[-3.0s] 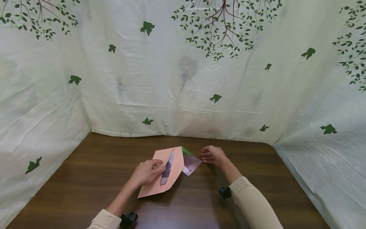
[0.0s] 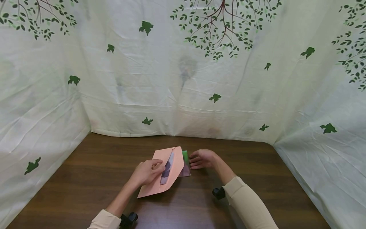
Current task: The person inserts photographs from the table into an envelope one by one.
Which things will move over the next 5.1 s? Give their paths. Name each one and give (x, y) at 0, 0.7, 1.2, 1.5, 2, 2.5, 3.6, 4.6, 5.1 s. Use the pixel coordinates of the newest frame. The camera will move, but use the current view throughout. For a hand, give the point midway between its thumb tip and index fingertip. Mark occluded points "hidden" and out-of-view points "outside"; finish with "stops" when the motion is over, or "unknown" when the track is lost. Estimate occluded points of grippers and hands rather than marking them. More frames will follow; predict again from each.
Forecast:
pink envelope: (162, 171) (162, 171) (161, 171) (159, 170) (152, 167) (148, 167) stops
cat photograph with green background: (186, 164) (185, 164) (184, 165) (177, 165) (177, 165) (177, 165) (172, 165) (178, 162) (183, 157)
left hand: (159, 164) (158, 165) (158, 164) (155, 163) (148, 160) (144, 160) stops
right hand: (185, 156) (184, 156) (183, 157) (184, 156) (183, 154) (182, 154) (177, 156) (184, 154) (188, 149)

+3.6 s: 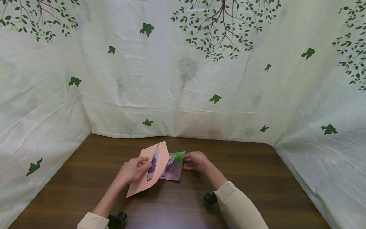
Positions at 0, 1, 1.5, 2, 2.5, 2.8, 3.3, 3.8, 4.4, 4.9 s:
pink envelope: (149, 168) (148, 168) (149, 169) (155, 169) (159, 169) (163, 169) (167, 168) stops
cat photograph with green background: (173, 166) (179, 163) (184, 158) (189, 154) (196, 151) (198, 151) (196, 152) (189, 157) (186, 161) (182, 162)
left hand: (144, 161) (144, 162) (145, 162) (152, 162) (155, 162) (159, 162) (164, 162) stops
right hand: (177, 157) (185, 155) (189, 150) (194, 146) (201, 144) (204, 143) (200, 144) (194, 148) (190, 151) (187, 151)

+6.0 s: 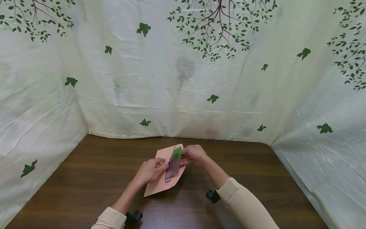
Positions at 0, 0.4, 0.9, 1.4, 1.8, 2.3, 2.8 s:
right hand: (174, 153) (171, 155) (169, 157) (168, 158) (168, 157) (167, 158) (176, 152)

